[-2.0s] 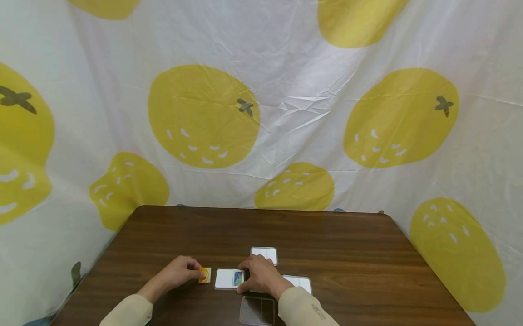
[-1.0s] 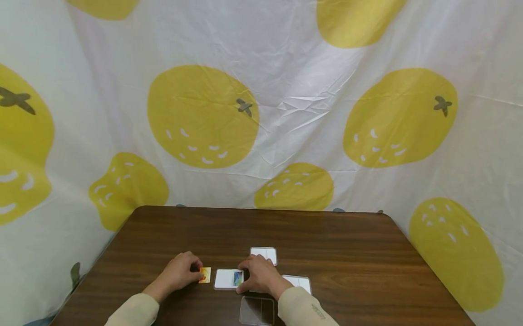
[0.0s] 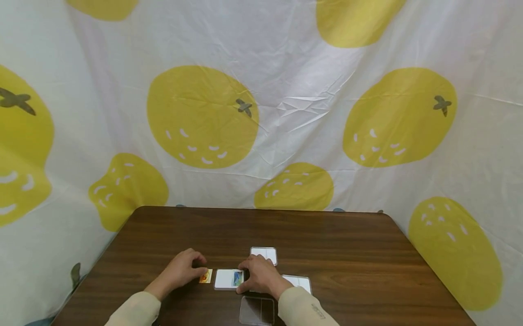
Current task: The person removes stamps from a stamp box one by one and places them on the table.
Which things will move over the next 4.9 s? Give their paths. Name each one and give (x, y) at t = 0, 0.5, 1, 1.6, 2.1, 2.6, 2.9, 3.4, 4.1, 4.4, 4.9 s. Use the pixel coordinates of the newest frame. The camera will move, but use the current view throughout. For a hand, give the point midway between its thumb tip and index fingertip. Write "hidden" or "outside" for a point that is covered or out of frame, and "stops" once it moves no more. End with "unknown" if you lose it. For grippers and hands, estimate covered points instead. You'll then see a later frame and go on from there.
blue-green stamp: (238, 278) (238, 278) (238, 278) (238, 278) (238, 278) (238, 279) (238, 279) (237, 278) (235, 276) (232, 272) (226, 267)
left hand: (213, 262) (222, 257) (232, 260) (238, 263) (240, 265) (241, 267) (241, 267) (239, 267) (238, 266) (235, 261) (229, 257)

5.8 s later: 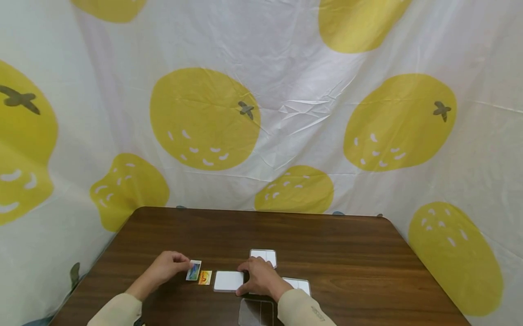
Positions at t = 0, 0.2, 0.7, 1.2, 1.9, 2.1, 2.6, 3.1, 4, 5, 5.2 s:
left hand: (199, 260) (197, 262) (197, 264) (196, 265) (195, 261) (196, 260) (199, 258) (210, 255) (244, 296) (251, 304) (250, 304)
right hand: (241, 275) (241, 276) (241, 276) (241, 275) (241, 275) (241, 275) (241, 274) (251, 266) (268, 301) stops

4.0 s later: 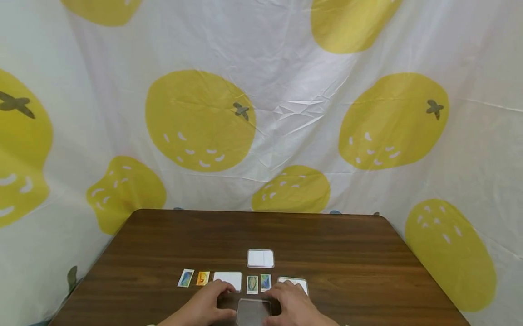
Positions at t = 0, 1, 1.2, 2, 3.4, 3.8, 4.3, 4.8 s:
clear plastic box lid: (253, 313) (253, 314) (252, 313) (242, 294) (228, 279) stops
left hand: (242, 295) (249, 303) (248, 304) (238, 287) (223, 272) stops
right hand: (266, 300) (265, 305) (264, 304) (254, 286) (240, 272) stops

